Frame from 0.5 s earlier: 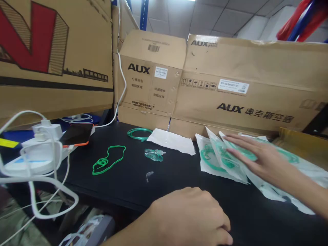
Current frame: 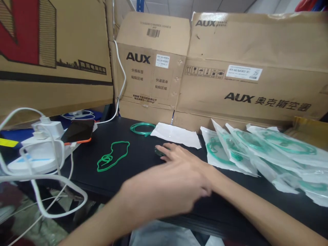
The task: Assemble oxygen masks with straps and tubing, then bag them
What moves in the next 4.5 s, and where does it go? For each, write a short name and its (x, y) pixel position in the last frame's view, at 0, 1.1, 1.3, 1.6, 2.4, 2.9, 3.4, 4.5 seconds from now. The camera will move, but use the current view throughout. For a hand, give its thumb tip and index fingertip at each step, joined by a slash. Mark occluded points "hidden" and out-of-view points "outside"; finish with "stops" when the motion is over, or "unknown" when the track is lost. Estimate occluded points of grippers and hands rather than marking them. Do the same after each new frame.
clear green oxygen mask: (159, 152) (199, 165) (202, 161) (203, 161) (198, 157) (199, 171) (203, 167) (207, 166)
small metal nose clip: hidden (167, 159) (169, 159) (170, 160) (185, 152) (192, 156) (198, 162) (202, 159)
right hand: (164, 160)/(157, 148) (204, 169)/(197, 165) (204, 168)/(199, 162) (202, 168)/(198, 158) (199, 168)/(197, 151) (200, 174)/(197, 170) (203, 165)/(200, 164) (215, 165)/(203, 154)

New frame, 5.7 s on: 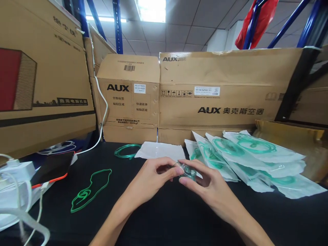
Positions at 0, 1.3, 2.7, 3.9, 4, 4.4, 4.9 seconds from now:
clear green oxygen mask: (188, 172) (189, 175) (197, 175) (197, 179) stops
small metal nose clip: (180, 167) (185, 169) (193, 172) (193, 174) (193, 174) (194, 175) (196, 173)
left hand: (183, 169)/(181, 177) (184, 170)/(188, 170) (192, 175)/(193, 171) (190, 172)/(191, 173) (190, 173)/(192, 174) (192, 175)/(192, 175) (196, 177)/(193, 172)
right hand: (182, 177)/(177, 162) (187, 174)/(187, 173) (194, 178)/(192, 175) (196, 180)/(195, 180) (195, 182)/(196, 182) (196, 185)/(195, 186) (199, 175)/(197, 178)

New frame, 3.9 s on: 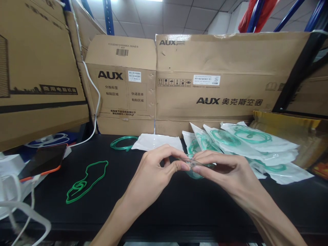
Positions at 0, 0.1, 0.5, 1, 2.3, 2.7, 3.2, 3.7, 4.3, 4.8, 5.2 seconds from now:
clear green oxygen mask: (194, 169) (194, 169) (194, 170) (195, 168) (191, 163) (188, 165) (188, 165) (188, 165) (193, 169) (194, 177) (189, 172)
small metal nose clip: (191, 163) (190, 164) (191, 165) (194, 163) (189, 152) (189, 151) (188, 150) (189, 150) (193, 161) (194, 172) (191, 167)
left hand: (188, 162)/(189, 163) (188, 163)/(189, 163) (189, 165)/(190, 165) (193, 167)/(191, 162) (181, 150)/(191, 162) (181, 153)/(194, 157) (183, 152)/(197, 154) (186, 152)/(198, 155) (190, 158)/(195, 169) (197, 174)/(192, 176) (190, 167)/(186, 171)
right hand: (194, 169)/(193, 170) (193, 171)/(193, 172) (193, 174)/(193, 176) (197, 165)/(195, 168) (199, 153)/(193, 158) (198, 152)/(197, 160) (196, 154)/(192, 156) (196, 154)/(191, 155) (198, 162)/(197, 162) (195, 171)/(196, 175) (195, 169)/(190, 168)

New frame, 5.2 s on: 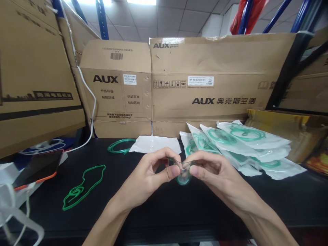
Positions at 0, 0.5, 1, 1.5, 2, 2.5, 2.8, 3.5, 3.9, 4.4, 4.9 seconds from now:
clear green oxygen mask: (183, 172) (189, 173) (189, 169) (187, 165) (183, 157) (184, 159) (181, 158) (181, 160) (184, 161) (190, 163) (184, 182)
small metal nose clip: (184, 167) (190, 169) (185, 164) (182, 158) (178, 157) (178, 154) (175, 152) (176, 159) (180, 160) (185, 160) (178, 183)
green elastic strap: (84, 187) (84, 187) (84, 187) (84, 187) (84, 187) (84, 187) (84, 187) (122, 184) (145, 183) (178, 177) (170, 179)
left hand: (184, 168)/(181, 171) (185, 178)/(187, 176) (182, 170)/(185, 175) (180, 160)/(181, 165) (178, 151)/(186, 158) (183, 154)/(193, 159) (181, 154)/(189, 162) (118, 162)/(111, 168) (150, 162)/(149, 166) (165, 177)/(170, 178) (161, 173)/(166, 178)
right hand: (189, 169)/(184, 168) (194, 167)/(187, 167) (190, 168)/(183, 166) (192, 167)/(182, 156) (191, 157)/(185, 147) (190, 163)/(182, 148) (184, 164)/(179, 147) (181, 160)/(177, 153) (184, 161)/(180, 153) (189, 162)/(185, 156) (181, 182)/(177, 179)

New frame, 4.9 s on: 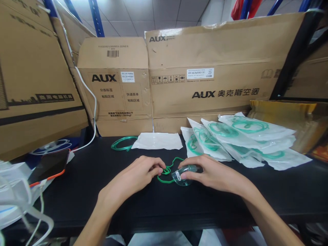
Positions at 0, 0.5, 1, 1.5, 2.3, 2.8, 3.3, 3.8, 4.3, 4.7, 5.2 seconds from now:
clear green oxygen mask: (184, 175) (181, 181) (182, 180) (182, 172) (180, 175) (183, 156) (183, 151) (183, 152) (180, 154) (182, 162) (183, 169)
small metal nose clip: (178, 176) (174, 184) (174, 182) (175, 169) (173, 173) (181, 154) (183, 143) (184, 143) hidden hidden hidden
green elastic strap: (168, 172) (167, 174) (166, 173) (168, 176) (169, 177) (172, 176) (171, 178) (171, 178) (170, 178) (169, 181) (163, 185)
left hand: (162, 168)/(167, 172) (166, 173)/(166, 177) (168, 159)/(168, 162) (167, 159)/(167, 160) (172, 164)/(175, 165) (172, 158)/(174, 161) (172, 154)/(175, 155) (173, 156)/(175, 158) (173, 158)/(177, 156) (175, 158)/(177, 154) (176, 161)/(179, 157)
right hand: (181, 175)/(177, 172) (176, 186)/(174, 179) (177, 183)/(176, 176) (178, 172)/(175, 169) (176, 176)/(175, 176) (182, 157)/(179, 154) (187, 149)/(183, 142) (188, 148)/(184, 142) (183, 155)/(180, 148) (186, 148)/(179, 151) (179, 157)/(179, 160)

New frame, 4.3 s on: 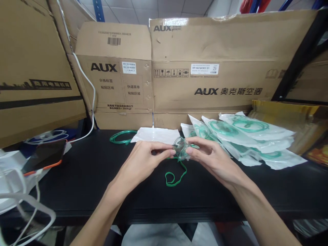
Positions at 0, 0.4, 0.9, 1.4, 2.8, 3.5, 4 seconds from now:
clear green oxygen mask: (182, 149) (183, 157) (184, 164) (184, 169) (176, 155) (179, 155) (174, 157)
green elastic strap: (175, 171) (175, 174) (173, 176) (173, 175) (171, 175) (171, 173) (166, 168)
left hand: (175, 152)/(178, 151) (176, 153)/(179, 149) (178, 155)/(180, 152) (181, 158)/(180, 155) (171, 148)/(169, 145) (173, 177)/(174, 183) (171, 157)/(173, 161)
right hand: (186, 150)/(182, 143) (189, 143)/(181, 146) (181, 152)/(181, 155) (176, 152)/(176, 155) (175, 161)/(170, 144) (181, 147)/(182, 151) (176, 160)/(176, 148)

